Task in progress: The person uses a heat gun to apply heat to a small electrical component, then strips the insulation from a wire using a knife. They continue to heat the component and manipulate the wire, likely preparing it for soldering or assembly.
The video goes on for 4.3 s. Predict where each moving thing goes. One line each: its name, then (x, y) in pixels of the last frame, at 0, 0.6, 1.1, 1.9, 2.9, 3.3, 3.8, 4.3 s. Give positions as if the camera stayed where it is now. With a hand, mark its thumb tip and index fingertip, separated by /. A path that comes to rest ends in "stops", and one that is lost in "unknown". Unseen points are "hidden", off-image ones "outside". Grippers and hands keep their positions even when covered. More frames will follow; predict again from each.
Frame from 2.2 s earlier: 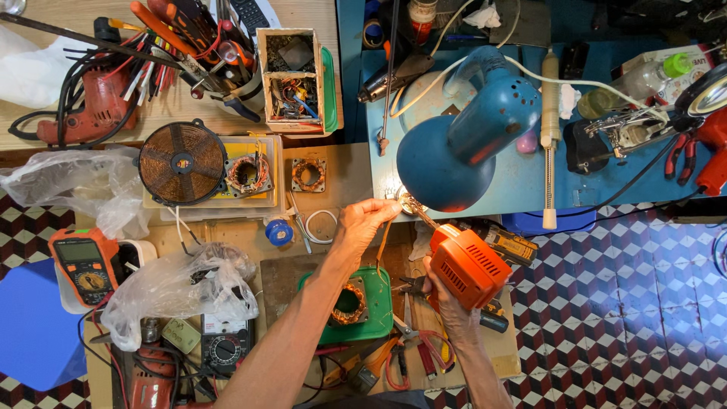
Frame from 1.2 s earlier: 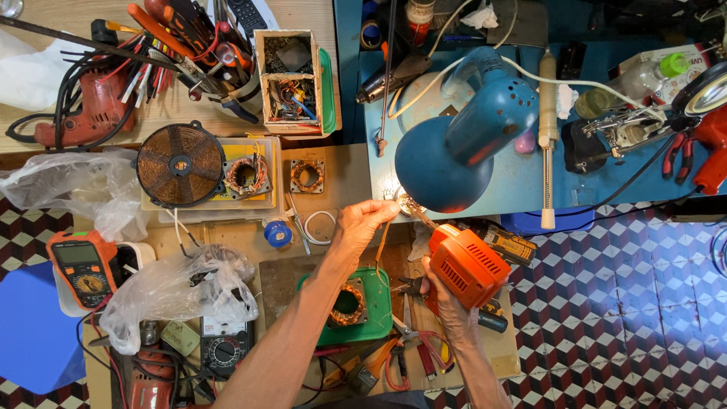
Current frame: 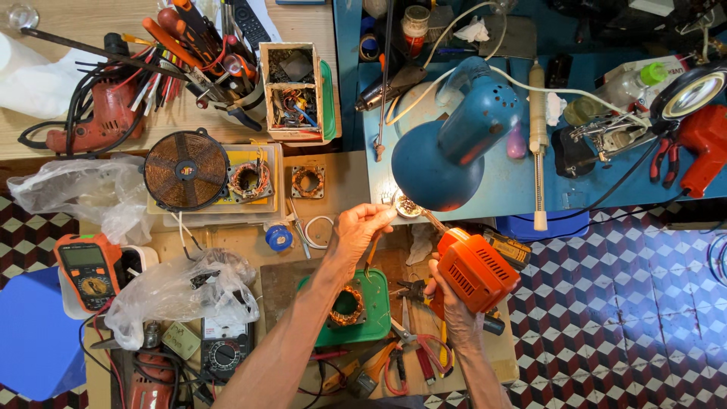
orange soldering gun: (475, 270) (476, 217) (485, 195) (486, 201) stops
short orange insulated wire: (375, 243) (361, 256) (371, 247) (387, 232) (385, 232) (376, 234) (370, 317) (370, 342)
left hand: (392, 213)/(392, 213) (389, 214)/(391, 216) (387, 216)/(393, 225) (387, 228)/(398, 233) (386, 235)/(391, 230) (379, 235)/(386, 229) (363, 322)/(371, 315) (364, 357)/(369, 339)
right hand: (436, 273)/(439, 259) (484, 235)/(508, 208) (482, 213)/(509, 193) (405, 235)/(417, 211) (407, 247)/(408, 221) (457, 260)/(450, 255) (419, 352)/(426, 336) (399, 335)/(398, 337)

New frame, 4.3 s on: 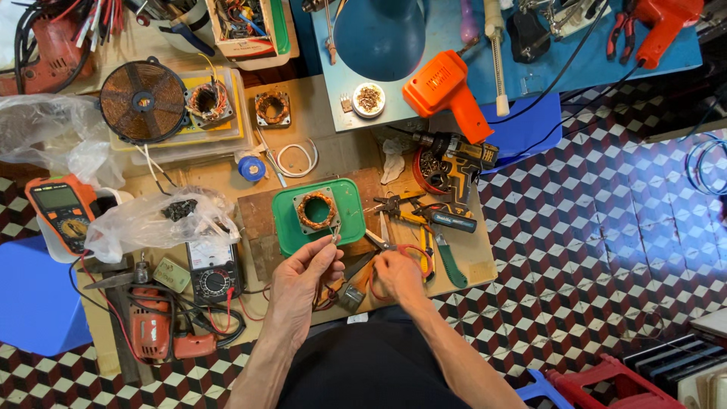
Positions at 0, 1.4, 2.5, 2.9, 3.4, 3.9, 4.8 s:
short orange insulated wire: (334, 239) (358, 136) stops
green utility knife: (449, 259) (373, 171) (378, 176) (380, 180) stops
left hand: (327, 250)/(334, 239) (352, 141)/(360, 136) (354, 145)/(356, 138) (352, 147)/(355, 143) (350, 147)/(353, 145) (355, 145)/(355, 140) (355, 145)/(357, 142)
right hand: (379, 258)/(379, 262) (364, 154)/(358, 127) (366, 157)/(362, 136) (367, 162)/(364, 135) stops

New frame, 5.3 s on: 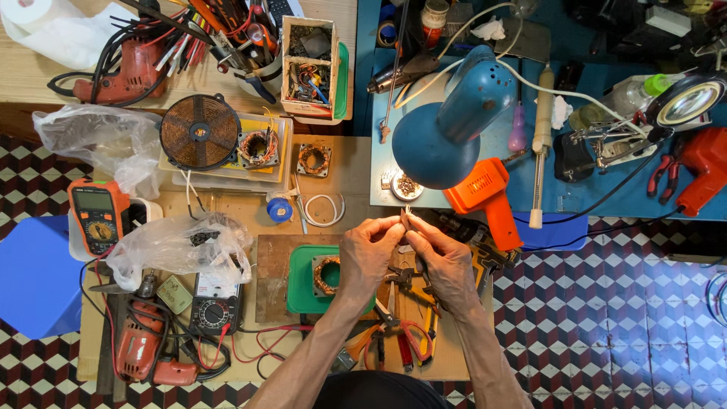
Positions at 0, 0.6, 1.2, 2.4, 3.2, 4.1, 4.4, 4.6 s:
short orange insulated wire: (404, 219) (407, 218) (402, 224) (411, 241) (422, 235) (409, 233) stops
green utility knife: (423, 267) (426, 270) (431, 297) (440, 284) (438, 280) (425, 296) stops
left hand: (400, 225)/(402, 218) (400, 227)/(406, 221) (397, 232)/(399, 228) (406, 241)/(406, 237) (416, 242)/(415, 242) (402, 241)/(403, 235) stops
right hand: (411, 239)/(408, 216) (424, 233)/(411, 217) (434, 251)/(418, 243) (422, 248)/(414, 234) (427, 237)/(423, 242) (429, 247)/(412, 240) stops

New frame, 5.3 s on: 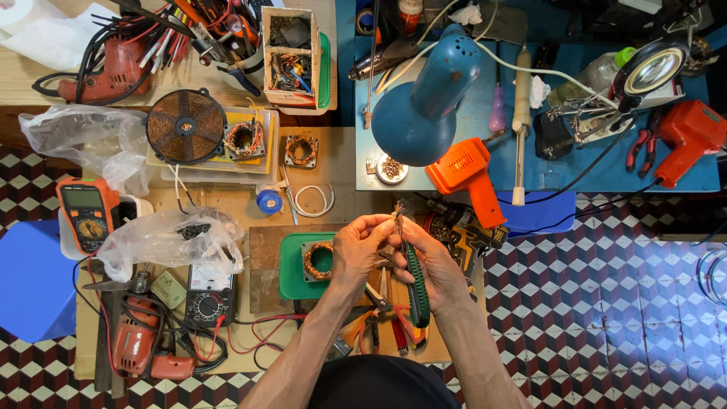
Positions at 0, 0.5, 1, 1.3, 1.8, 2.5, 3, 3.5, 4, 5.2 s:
short orange insulated wire: (395, 215) (398, 219) (399, 219) (400, 219) (401, 219) (404, 216) (402, 216) (399, 209) (395, 212) (379, 205)
green utility knife: (415, 276) (419, 277) (419, 276) (421, 276) (423, 277) (414, 279) (411, 277) (413, 281) (410, 279) (432, 291)
left hand: (388, 223)/(391, 219) (394, 226)/(393, 222) (393, 226)/(398, 224) (394, 225)/(398, 222) (397, 223)/(399, 223) (397, 219)/(405, 220) (387, 217)/(402, 221) (388, 221)/(393, 209) (388, 223)/(391, 208) (391, 212)/(397, 216)
right hand: (410, 229)/(393, 221) (415, 231)/(400, 225) (418, 227)/(401, 221) (416, 227)/(398, 219) (418, 227)/(403, 219) (415, 232)/(401, 216) (416, 229)/(399, 221) (401, 239)/(401, 214) (402, 236)/(395, 213) (426, 254)/(416, 231)

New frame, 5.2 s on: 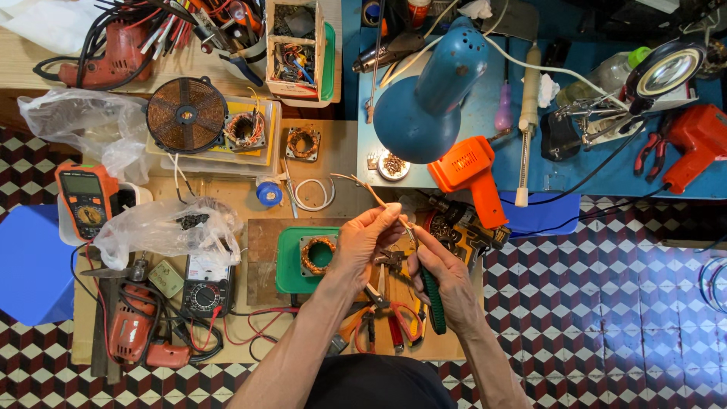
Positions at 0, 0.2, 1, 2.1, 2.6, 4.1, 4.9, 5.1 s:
short orange insulated wire: (379, 201) (382, 199) (384, 199) (384, 204) (389, 219) (426, 221) (421, 211) (419, 211)
green utility knife: (431, 290) (432, 290) (430, 291) (427, 286) (425, 284) (443, 261) (437, 260) (436, 262)
left hand: (391, 208)/(397, 212) (394, 208)/(398, 213) (398, 210)/(402, 214) (398, 217)/(404, 210) (398, 221)/(399, 215) (424, 233)/(425, 220) (416, 222)/(418, 210) (414, 220)/(417, 210)
right hand: (425, 252)/(416, 228) (424, 255)/(413, 228) (424, 257)/(414, 232) (412, 250)/(414, 221) (415, 246)/(418, 212) (441, 210)/(429, 211) (433, 212)/(428, 212) (430, 214)/(424, 210)

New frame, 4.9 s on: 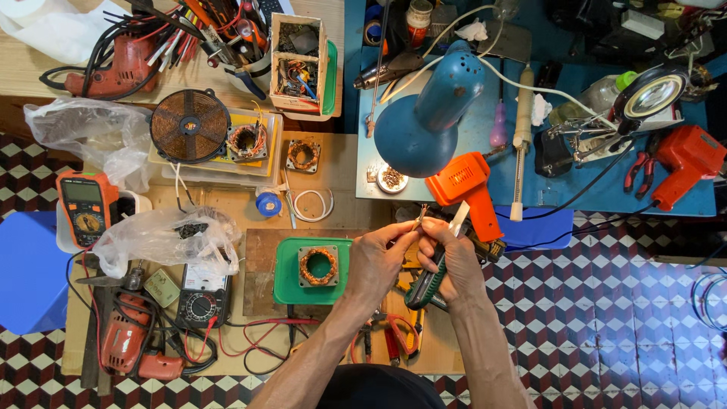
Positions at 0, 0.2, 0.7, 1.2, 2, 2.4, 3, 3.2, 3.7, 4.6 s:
short orange insulated wire: (418, 223) (417, 223) (409, 222) (406, 220) (411, 225) (405, 244) (388, 273) (380, 259) (393, 266) (362, 249)
green utility knife: (433, 270) (432, 273) (431, 284) (428, 283) (437, 290) hidden hidden hidden (414, 343) hidden
left hand: (413, 234)/(415, 221) (412, 231)/(415, 222) (402, 231)/(407, 226) (398, 229)/(405, 220) (405, 232)/(409, 227) (403, 254)/(403, 253) (387, 283)/(390, 274) (375, 269)/(375, 258) (389, 280)/(398, 264) (358, 258)/(370, 251)
right hand: (429, 224)/(424, 224) (427, 226)/(421, 222) (419, 246)/(419, 215) (413, 255)/(413, 226) (425, 253)/(417, 227) (412, 263)/(410, 243) (443, 261)/(442, 244) (410, 279)/(408, 268) (414, 264)/(400, 258) (374, 247)/(369, 241)

